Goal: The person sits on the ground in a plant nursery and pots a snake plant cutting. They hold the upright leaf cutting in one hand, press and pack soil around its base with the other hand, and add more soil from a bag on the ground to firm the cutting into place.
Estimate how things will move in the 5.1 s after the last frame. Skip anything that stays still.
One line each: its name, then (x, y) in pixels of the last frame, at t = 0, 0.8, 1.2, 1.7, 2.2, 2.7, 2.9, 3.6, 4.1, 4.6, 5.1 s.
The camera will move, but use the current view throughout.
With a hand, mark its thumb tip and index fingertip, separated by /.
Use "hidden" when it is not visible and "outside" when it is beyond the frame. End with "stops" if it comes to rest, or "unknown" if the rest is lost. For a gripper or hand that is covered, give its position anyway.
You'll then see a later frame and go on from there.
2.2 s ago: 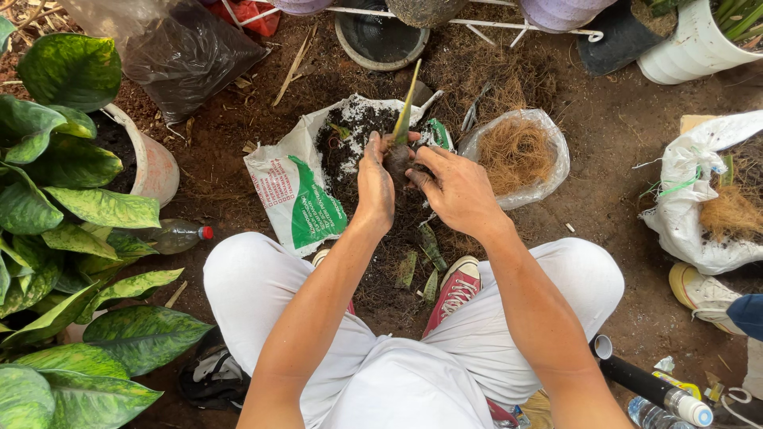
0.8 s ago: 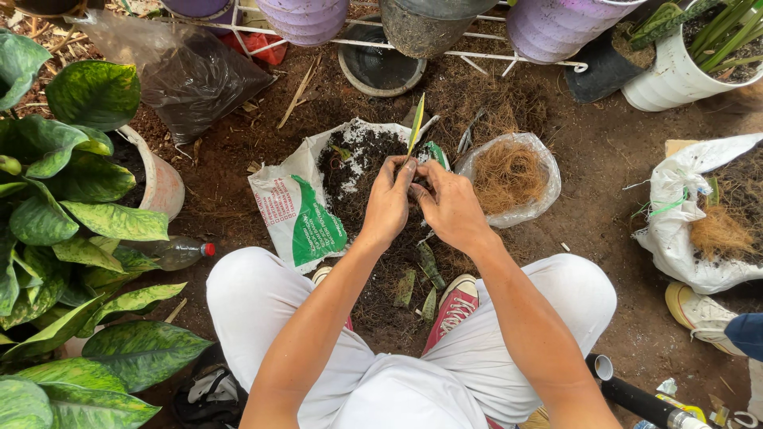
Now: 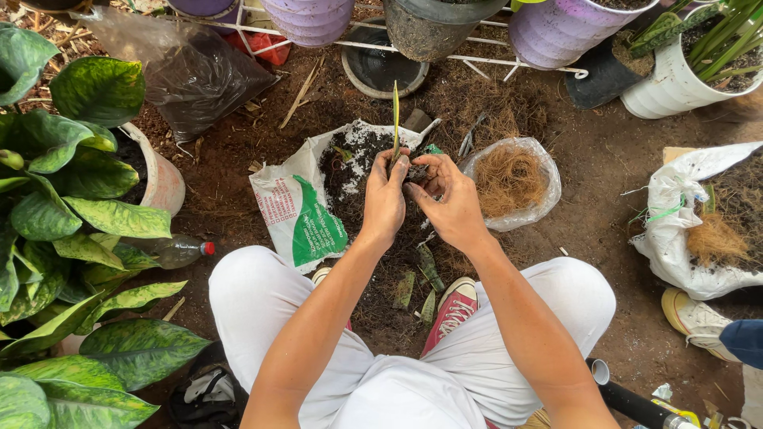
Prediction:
right hand: (408, 189)/(417, 163) (411, 188)/(416, 173) (411, 188)/(419, 177) (409, 190)/(415, 173) (411, 192)/(416, 178) (414, 193)/(416, 183) (414, 193)/(417, 183) (421, 178)/(426, 179) (419, 183)/(424, 178) (416, 184)/(421, 179) (412, 188)/(414, 181)

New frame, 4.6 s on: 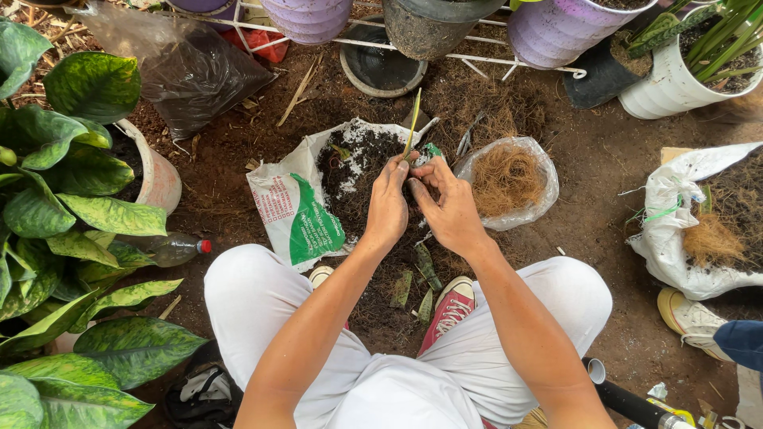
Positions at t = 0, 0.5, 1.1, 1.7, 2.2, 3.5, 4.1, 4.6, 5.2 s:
snake plant cutting with soil ball: (407, 154) (397, 154) (391, 156) (400, 158) (404, 155) (401, 154) stops
right hand: (413, 183)/(417, 177) (409, 187)/(411, 180) (404, 197)/(410, 183) (411, 191)/(411, 179) (413, 181)/(415, 178) (420, 182)/(420, 167) (418, 183)/(419, 168) (417, 185)/(417, 168) (414, 180)/(418, 167)

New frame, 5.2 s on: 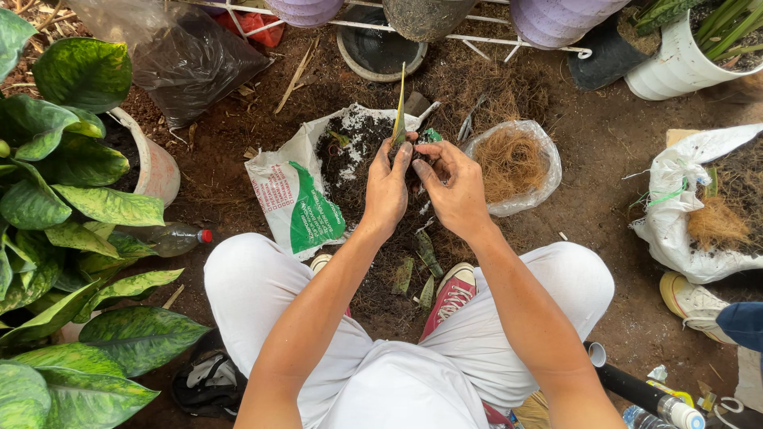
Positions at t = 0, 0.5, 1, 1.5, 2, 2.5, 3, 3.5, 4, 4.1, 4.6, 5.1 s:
snake plant cutting with soil ball: (399, 137) (407, 138) (417, 142) (408, 138) (396, 137) (401, 138) (401, 139) (405, 141) stops
left hand: (408, 145)/(414, 138) (406, 152)/(419, 139) (414, 158)/(425, 142) (401, 153)/(415, 141) (397, 146)/(409, 137) (382, 142)/(411, 141) (385, 142)/(414, 140) (390, 145)/(415, 142) (396, 146)/(417, 141) stops

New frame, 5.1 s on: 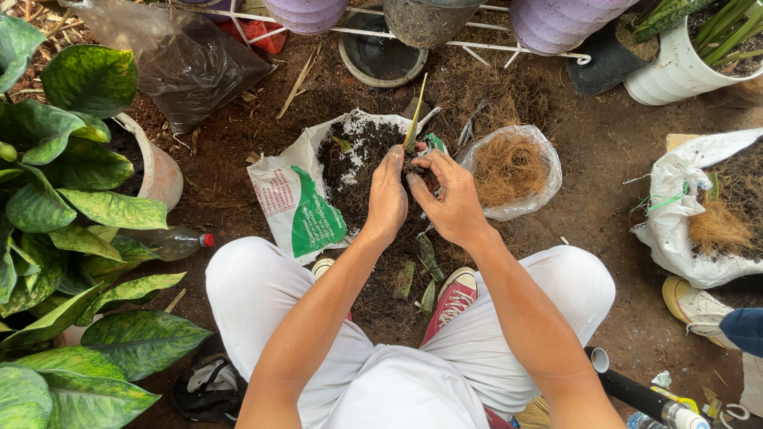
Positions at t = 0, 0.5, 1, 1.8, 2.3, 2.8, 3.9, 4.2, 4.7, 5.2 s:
snake plant cutting with soil ball: (409, 148) (410, 147) (412, 147) (409, 144) (399, 142) (400, 143) (398, 150) (408, 150) (379, 114) (375, 120)
left hand: (397, 150)/(419, 147) (397, 150)/(422, 149) (398, 150)/(423, 149) (405, 151)/(422, 147) (393, 147)/(411, 145) (388, 147)/(411, 143) (366, 146)/(394, 147) (379, 141)/(408, 145) (356, 119)/(383, 124) (350, 115)/(375, 131)
right hand: (413, 179)/(415, 162) (420, 181)/(417, 166) (416, 180)/(418, 161) (415, 180)/(419, 169) (410, 184)/(412, 169) (412, 179)/(415, 170) (416, 163)/(420, 151) (410, 159)/(396, 144) (381, 120)/(371, 116) (372, 121)/(366, 130)

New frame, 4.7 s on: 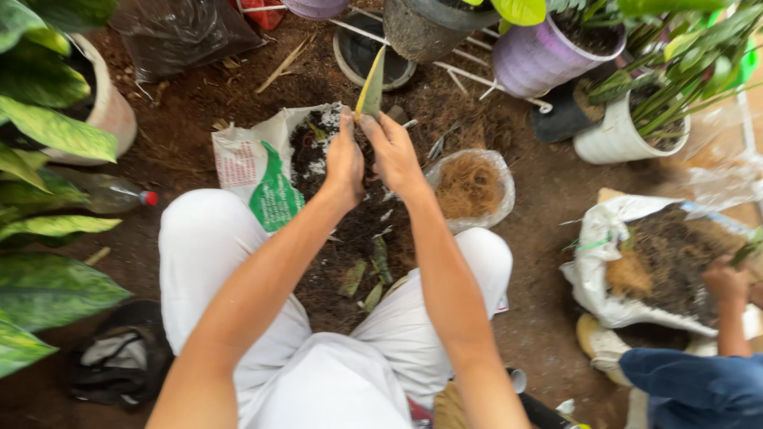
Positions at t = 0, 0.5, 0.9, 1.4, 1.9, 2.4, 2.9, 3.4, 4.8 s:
snake plant cutting with soil ball: (366, 114) (361, 119) (389, 142) (402, 174) (399, 173) (392, 174) (397, 170) (411, 167) (410, 164)
left hand: (342, 113)/(367, 126) (338, 108)/(357, 130) (366, 135)/(392, 154) (380, 165)/(403, 178) (371, 160)/(391, 182) (357, 161)/(388, 173) (363, 163)/(376, 132) (372, 166)/(354, 133) (354, 152)/(369, 145)
right hand: (368, 119)/(358, 114) (360, 117)/(351, 125) (384, 145)/(374, 141) (392, 179)/(387, 171) (386, 173)/(417, 147) (378, 171)/(406, 143) (384, 175)/(383, 158) (394, 163)/(383, 141) (398, 173)/(394, 145)

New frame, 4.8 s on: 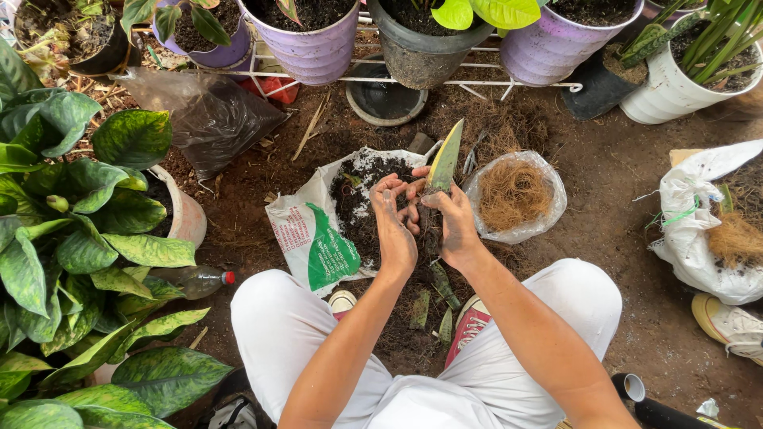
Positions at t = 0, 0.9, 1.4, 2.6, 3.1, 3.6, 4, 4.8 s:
snake plant cutting with soil ball: (436, 191) (408, 191) (403, 193) (409, 195) (404, 197) (399, 195) stops
left hand: (382, 192)/(395, 180) (382, 193)/(399, 186) (378, 194)/(399, 188) (379, 195)/(398, 186) (376, 189)/(409, 187) (365, 193)/(380, 180) (368, 186)/(404, 193) (372, 185)/(402, 192)
right hand: (427, 202)/(417, 177) (409, 199)/(411, 185) (397, 211)/(395, 188) (400, 215)/(403, 178) (400, 217)/(408, 176) (395, 226)/(395, 185) (394, 234)/(397, 190) (400, 246)/(400, 183)

